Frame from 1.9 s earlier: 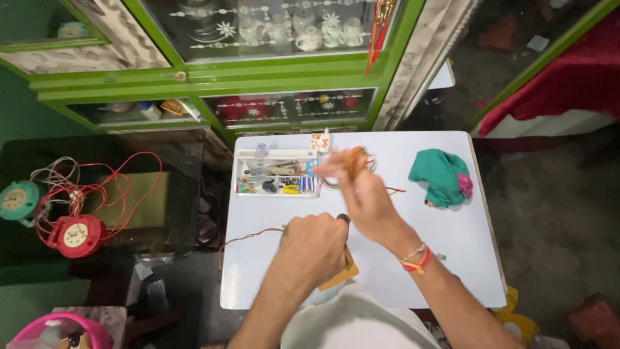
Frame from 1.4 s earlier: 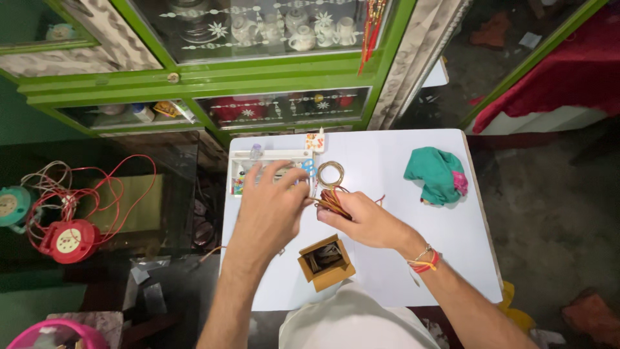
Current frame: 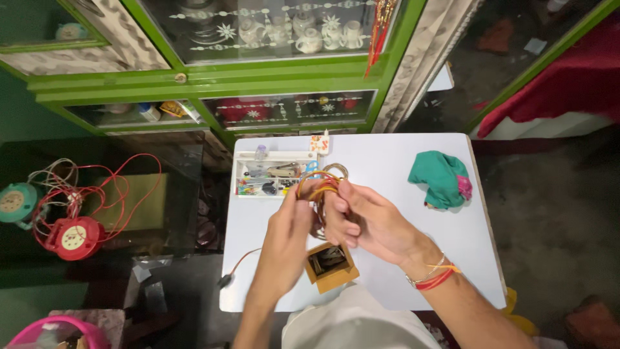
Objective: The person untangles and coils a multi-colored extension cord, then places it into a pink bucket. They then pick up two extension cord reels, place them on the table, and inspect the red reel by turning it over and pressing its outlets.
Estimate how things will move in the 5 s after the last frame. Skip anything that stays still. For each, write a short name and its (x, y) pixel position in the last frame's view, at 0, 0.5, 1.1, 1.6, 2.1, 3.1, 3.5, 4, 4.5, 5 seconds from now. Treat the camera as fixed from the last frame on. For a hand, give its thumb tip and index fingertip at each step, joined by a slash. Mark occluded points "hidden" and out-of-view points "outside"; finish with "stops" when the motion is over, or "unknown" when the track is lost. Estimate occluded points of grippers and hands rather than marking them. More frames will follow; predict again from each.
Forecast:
red and yellow cord with black plug: (320, 194) (326, 188) (350, 169) (352, 169) (308, 215) (306, 200) (308, 200) (311, 190) (305, 190) (298, 200)
left hand: (300, 202)/(320, 189) (305, 193)/(329, 201) (324, 209)/(333, 215) (334, 254)/(331, 256) (300, 221)/(291, 210) (291, 188)/(298, 201) (286, 190)/(315, 199) (291, 201)/(293, 174) (307, 180)/(313, 176) (317, 182)/(319, 185)
right hand: (348, 181)/(347, 213) (354, 173)/(350, 207) (382, 155)/(368, 179) (359, 164)/(339, 181) (305, 214)/(298, 239) (324, 185)/(330, 222) (324, 190)/(323, 227) (330, 185)/(326, 216) (325, 199)/(295, 220) (317, 210)/(300, 232)

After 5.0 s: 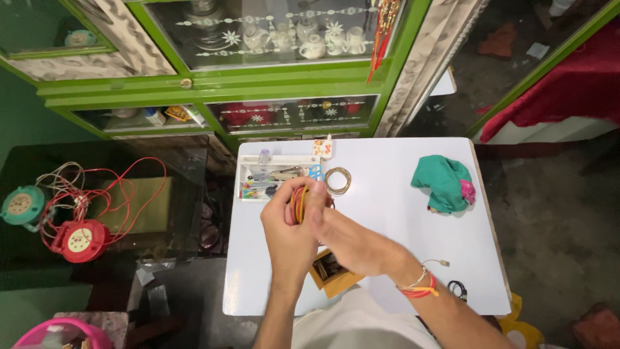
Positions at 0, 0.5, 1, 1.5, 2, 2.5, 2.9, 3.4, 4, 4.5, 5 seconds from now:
red and yellow cord with black plug: (299, 204) (299, 207) (293, 205) (307, 208) (312, 188) (352, 130) (355, 121) (367, 98) (376, 100) (359, 109) (349, 152)
left hand: (318, 186)/(321, 188) (329, 208)/(321, 197) (309, 185)/(313, 191) (330, 211)/(333, 191) (329, 190)/(327, 183) (335, 182)/(345, 183) (337, 181)/(333, 181) (331, 132)/(334, 119) (332, 144)/(335, 141) (343, 161)/(341, 157) (324, 155)/(331, 145)
right hand: (318, 213)/(302, 235) (303, 223)/(307, 239) (312, 212)/(308, 225) (303, 247)/(303, 233) (320, 218)/(310, 218) (380, 112)/(363, 127) (342, 133)/(343, 132) (344, 114)/(364, 118) (419, 69)/(406, 81) (341, 119)/(355, 119) (379, 127)/(362, 153)

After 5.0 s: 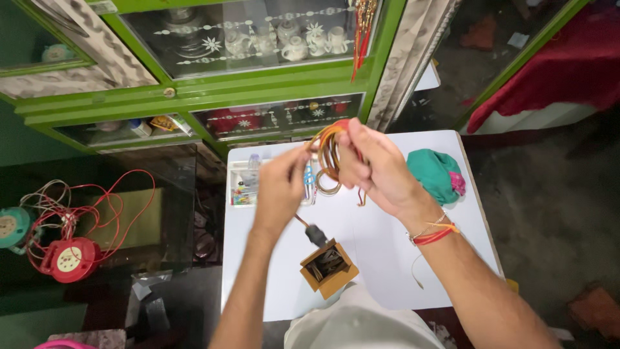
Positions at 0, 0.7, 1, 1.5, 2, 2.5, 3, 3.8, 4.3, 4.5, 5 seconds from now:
red and yellow cord with black plug: (332, 148) (322, 163) (307, 183) (308, 173) (301, 187) (287, 193) (289, 189) (308, 181) (317, 178) (320, 182) (328, 178)
left hand: (308, 152)/(315, 142) (299, 193)/(300, 194) (310, 181)/(304, 168) (330, 191)/(314, 166) (315, 195)/(310, 172) (290, 183)/(281, 170) (300, 171)/(287, 169) (277, 166)/(301, 172) (304, 163)/(312, 165) (311, 163)/(318, 163) (323, 163)/(337, 167)
right hand: (360, 122)/(345, 148) (312, 183)/(321, 180) (316, 165)/(312, 193) (323, 153)/(308, 186) (319, 173)/(304, 185) (318, 227)/(316, 200) (313, 247)/(307, 226) (318, 230)/(319, 218) (339, 214)/(331, 214) (359, 189)/(350, 185) (341, 180)/(354, 175)

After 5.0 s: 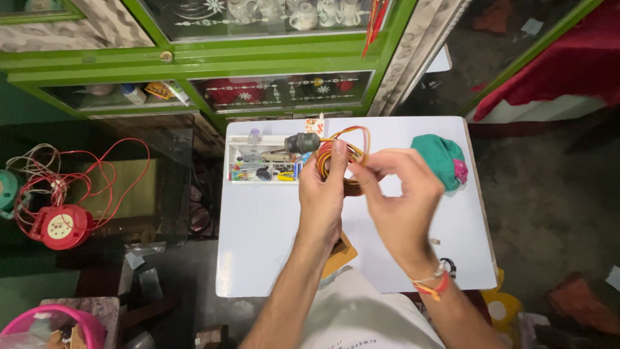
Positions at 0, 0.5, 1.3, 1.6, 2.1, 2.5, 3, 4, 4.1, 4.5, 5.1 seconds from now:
red and yellow cord with black plug: (340, 163) (331, 167) (334, 174) (332, 175) (326, 172) (331, 168) (314, 177) (293, 215) (295, 217) (300, 237) (254, 290)
left hand: (335, 146)/(348, 151) (347, 156)/(349, 164) (345, 160)/(344, 160) (338, 162)/(338, 161) (323, 158)/(332, 156) (336, 174)/(336, 159) (323, 165)/(332, 169) (304, 191)/(298, 201) (304, 191)/(298, 201) (309, 214)/(295, 222) (260, 272)/(242, 271)
right hand: (354, 165)/(369, 161) (350, 198)/(348, 185) (371, 172)/(358, 168) (370, 156)/(374, 149) (347, 183)/(350, 172) (345, 176)/(360, 161) (336, 178)/(330, 160) (315, 221)/(302, 207) (319, 223)/(310, 212) (326, 245)/(314, 232) (284, 305)/(279, 286)

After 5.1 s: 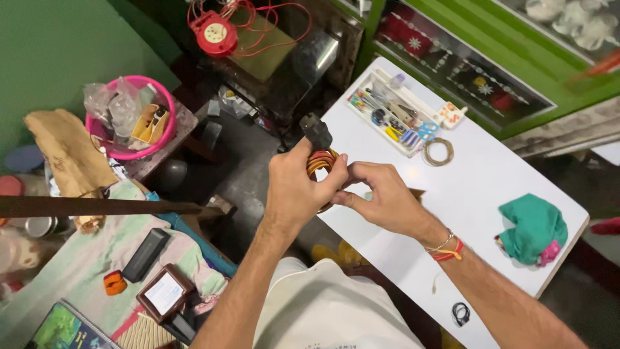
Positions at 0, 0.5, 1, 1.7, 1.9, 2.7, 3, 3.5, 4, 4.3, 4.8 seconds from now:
red and yellow cord with black plug: (324, 170) (240, 129) (140, 98) (121, 74) (147, 105) (190, 102) (201, 105) (215, 109) (203, 100) (212, 99) (186, 97)
clear plastic bag with white cable: (114, 107) (114, 107) (114, 107) (114, 107) (114, 107) (114, 107) (133, 73) (67, 72) (68, 56) (95, 67) (78, 60)
black glue tube with nozzle: (157, 116) (157, 116) (157, 116) (157, 116) (157, 116) (157, 116) (157, 116) (157, 116) (157, 116) (157, 116) (170, 101)
left hand: (345, 157)/(328, 147) (241, 122)/(219, 126) (147, 72)/(149, 89) (117, 65)/(118, 68) (147, 106)/(144, 103) (179, 96)/(183, 88) (137, 81)/(109, 70) (60, 101)/(57, 98) (77, 93)/(69, 91) (108, 108)/(103, 97) (176, 115)/(172, 100)
right hand: (332, 200)/(337, 186) (252, 163)/(249, 159) (177, 97)/(172, 97) (133, 51)/(134, 34) (153, 89)/(153, 76) (193, 93)/(198, 94) (203, 96)/(207, 97) (218, 101)/(221, 104) (208, 92)/(210, 94) (217, 90)/(219, 93) (194, 102)/(192, 88)

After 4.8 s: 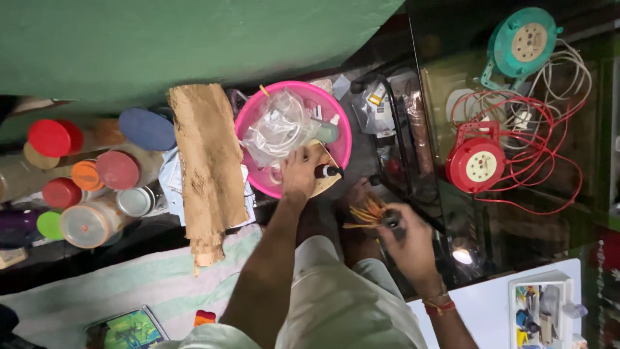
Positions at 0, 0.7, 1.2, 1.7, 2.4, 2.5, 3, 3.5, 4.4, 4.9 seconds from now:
red and yellow cord with black plug: (371, 214) (362, 203) (353, 196) (360, 198) (351, 200) (348, 203) (343, 195) (305, 204) (301, 201) (306, 199)
black glue tube with nozzle: (326, 172) (327, 169) (302, 181) (266, 120) (265, 150) stops
left hand: (312, 170)/(317, 150) (323, 170)/(329, 157) (297, 188)/(304, 172) (259, 119)/(236, 109) (345, 200)/(351, 196) (341, 194)/(346, 195) (325, 175)/(338, 182) (294, 209)/(298, 200) (298, 214)/(296, 208) (283, 205)/(280, 193)
right hand: (380, 228)/(388, 210) (371, 214)/(386, 196) (362, 197)/(380, 194) (371, 196)/(372, 180) (366, 203)/(359, 196) (364, 206)/(358, 192) (358, 194)/(357, 180) (309, 220)/(302, 206) (307, 201)/(304, 184) (310, 216)/(301, 189)

